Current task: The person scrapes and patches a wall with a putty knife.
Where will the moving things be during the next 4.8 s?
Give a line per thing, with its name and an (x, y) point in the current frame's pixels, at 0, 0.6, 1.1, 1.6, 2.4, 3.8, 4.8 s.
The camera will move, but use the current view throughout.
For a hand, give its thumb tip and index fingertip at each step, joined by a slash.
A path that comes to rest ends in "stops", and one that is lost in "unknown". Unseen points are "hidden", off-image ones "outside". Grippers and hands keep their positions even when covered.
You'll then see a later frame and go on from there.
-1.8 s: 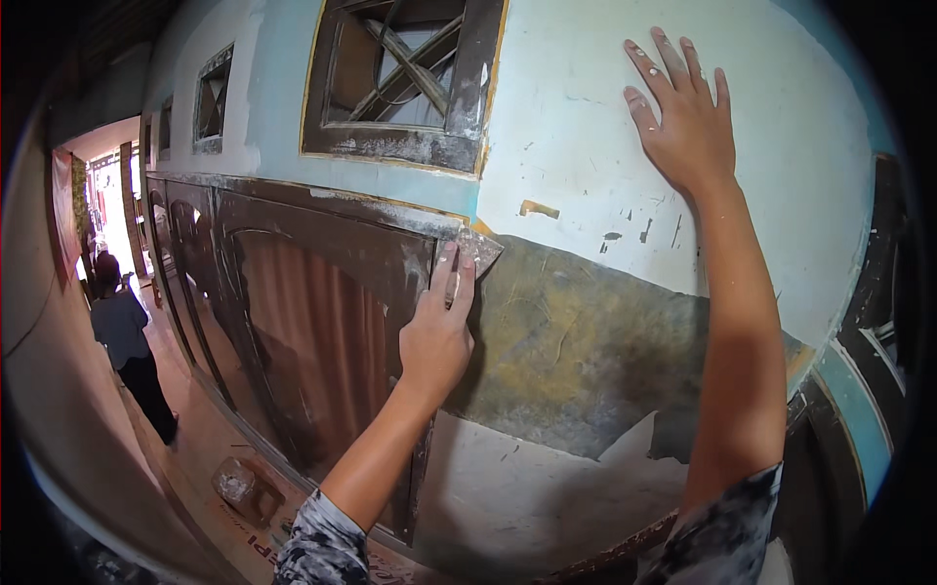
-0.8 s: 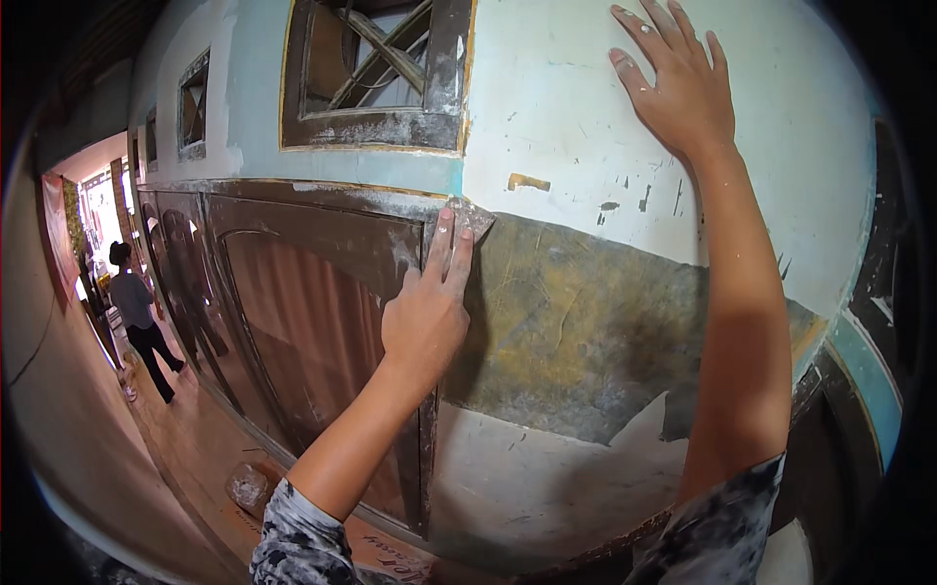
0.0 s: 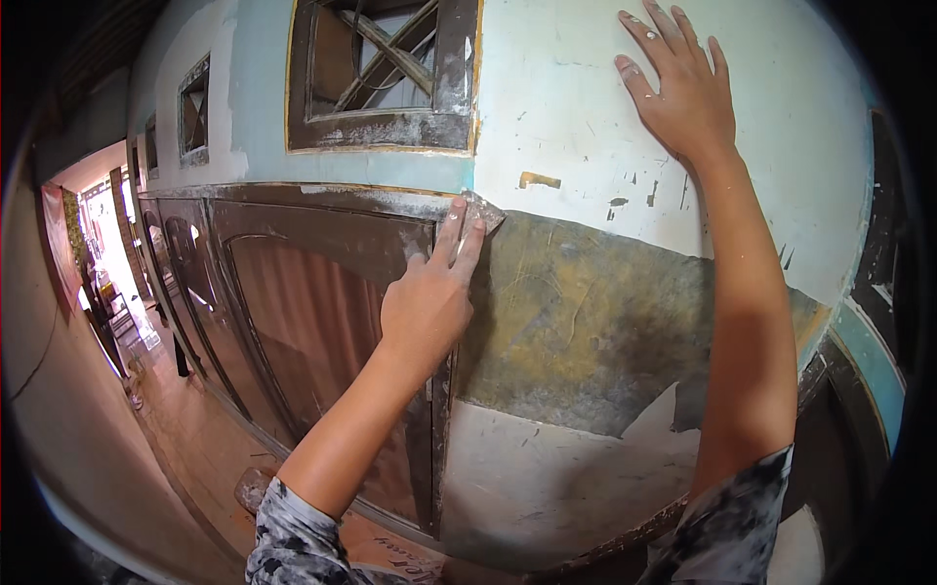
left hand: (441, 288)/(474, 222) (442, 286)/(475, 223) (428, 293)/(466, 228) (442, 287)/(474, 226) (453, 302)/(483, 240) (453, 295)/(488, 241) (442, 289)/(476, 235)

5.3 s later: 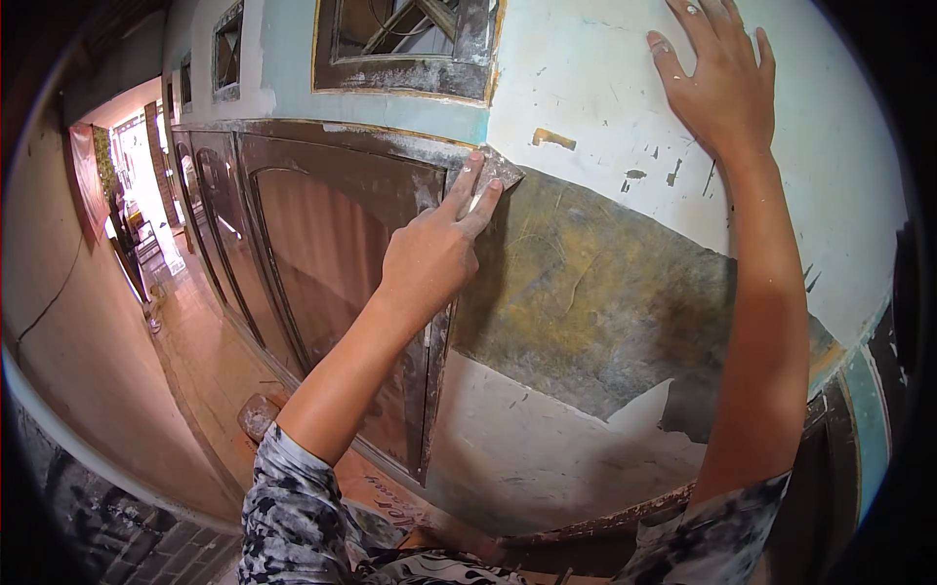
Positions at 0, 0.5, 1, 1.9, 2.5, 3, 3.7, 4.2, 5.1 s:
metal putty knife: (492, 173) (487, 173) (494, 173) (489, 173) (477, 167) (472, 160) (469, 154) (468, 151) (474, 148)
left hand: (453, 240)/(493, 185) (459, 236)/(495, 184) (453, 240)/(497, 183) (444, 239)/(493, 182) (430, 221)/(487, 178) (414, 201)/(476, 171) (407, 187)/(474, 167) (412, 178)/(477, 161) (420, 174)/(472, 158)
right hand: (664, 43)/(678, 2) (659, 41)/outside (662, 42)/(676, 1) (663, 50)/(679, 10) (664, 47)/(684, 11) (667, 41)/(677, 2) (666, 47)/(685, 13) (683, 51)/(698, 21) (671, 44)/(682, 8)

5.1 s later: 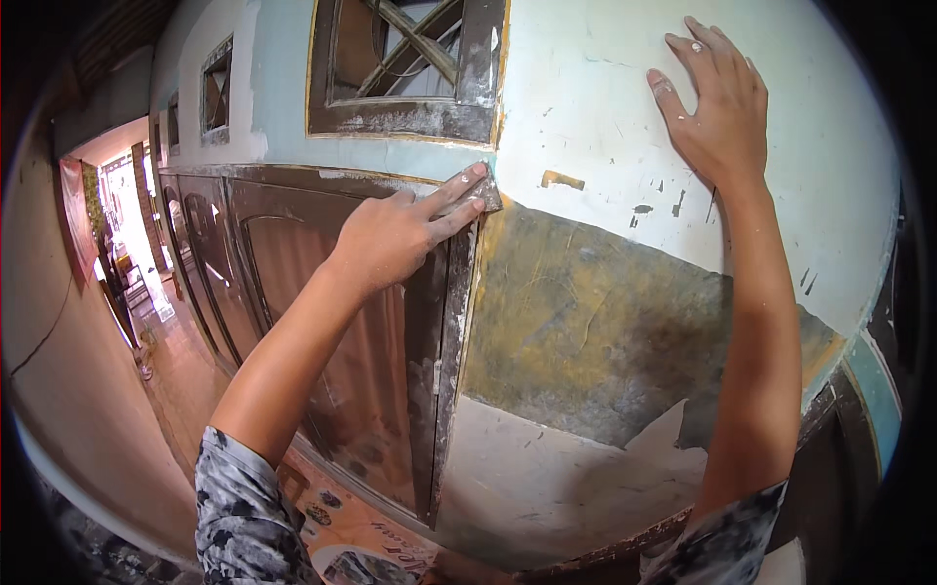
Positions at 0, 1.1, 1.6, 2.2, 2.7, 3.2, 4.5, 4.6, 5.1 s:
metal putty knife: (477, 192) (519, 170) (502, 214) (513, 225) (508, 218) hidden (550, 229) (551, 228) (569, 233)
left hand: (424, 221)/(476, 201) (459, 221)/(514, 180) (468, 275)/(504, 223) (484, 290)/(519, 234) (491, 278)/(512, 232) unknown
right hand: (664, 70)/(671, 32) (672, 84)/(688, 53) (671, 86)/(688, 53) (668, 84)/(688, 51) (719, 112)/(720, 57) (729, 118)/(734, 69) (735, 117)/(743, 73) (735, 117)/(743, 73) unknown

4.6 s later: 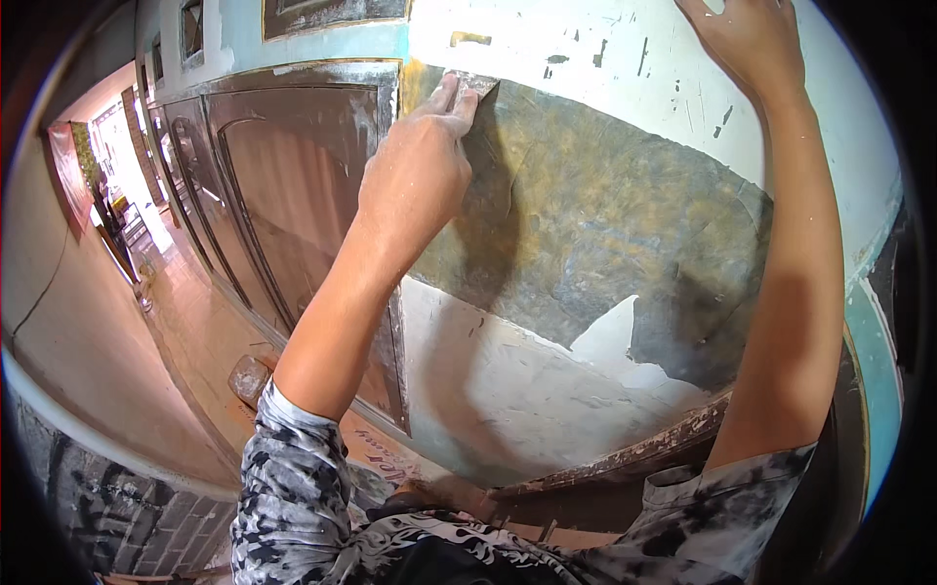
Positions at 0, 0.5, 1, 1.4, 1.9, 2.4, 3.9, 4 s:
metal putty knife: (468, 89) (485, 92) (503, 104) (501, 95) (517, 98) (514, 100) hidden hidden
left hand: (441, 135)/(467, 95) (458, 144)/(486, 100) (472, 166)/(497, 116) (476, 161)/(496, 107) (488, 166)/(510, 112) (489, 162)/(511, 109) unknown

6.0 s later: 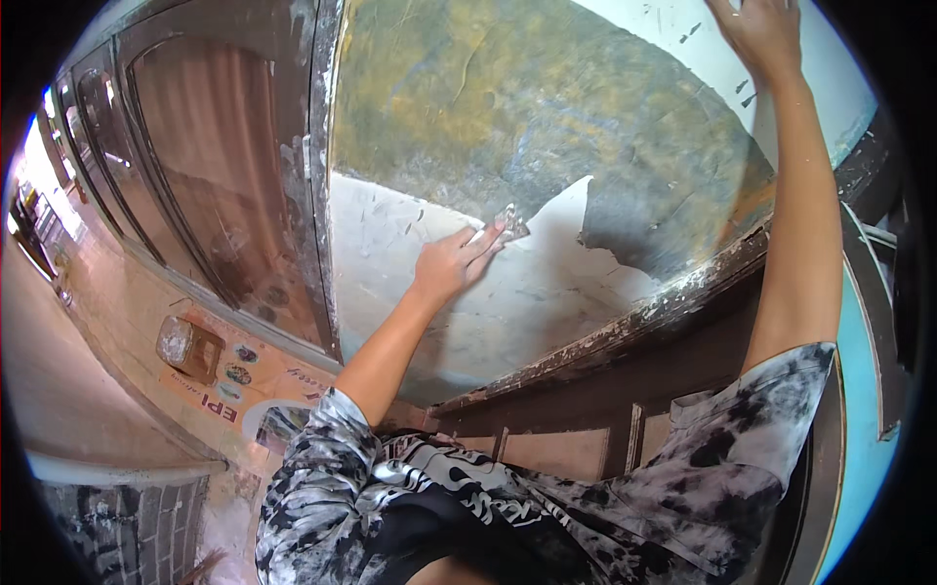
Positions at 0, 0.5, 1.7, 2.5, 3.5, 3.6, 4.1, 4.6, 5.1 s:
metal putty knife: (505, 228) (501, 241) (492, 235) (492, 239) (491, 240) (490, 240) (491, 235) stops
left hand: (494, 248)/(498, 220) (487, 262)/(497, 238) (482, 259)/(488, 235) stops

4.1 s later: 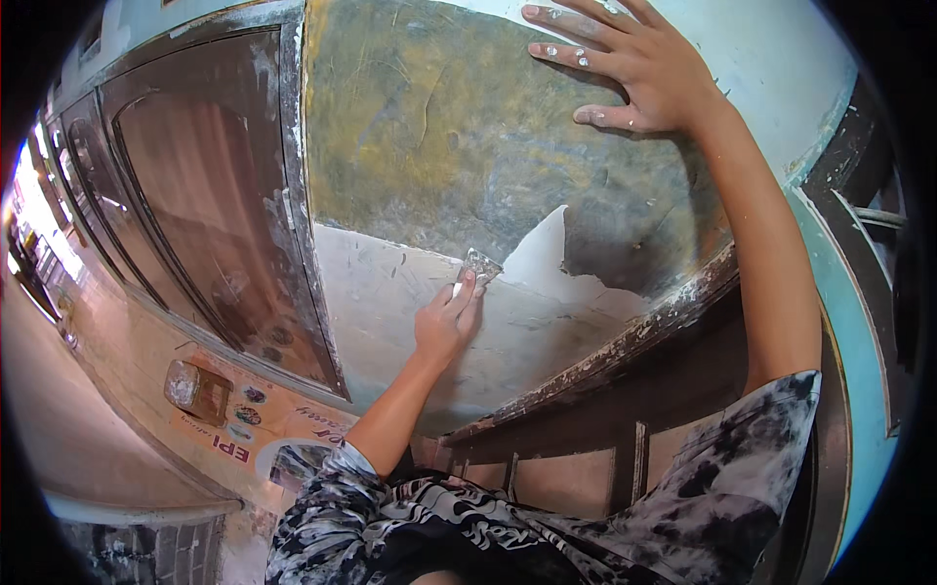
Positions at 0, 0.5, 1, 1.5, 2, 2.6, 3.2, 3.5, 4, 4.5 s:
metal putty knife: (477, 269) (478, 265) (478, 266) (483, 259) (487, 252) (497, 237) (503, 232) (513, 218) (515, 216) (532, 204)
left hand: (478, 294)/(475, 268) (478, 291)/(477, 265) (476, 292)/(475, 265) (479, 287)/(479, 259) (485, 278)/(483, 250) (494, 266)/(491, 238) (500, 262)/(499, 231) (505, 252)/(504, 223) (509, 247)/(509, 216) (520, 240)/(525, 205)

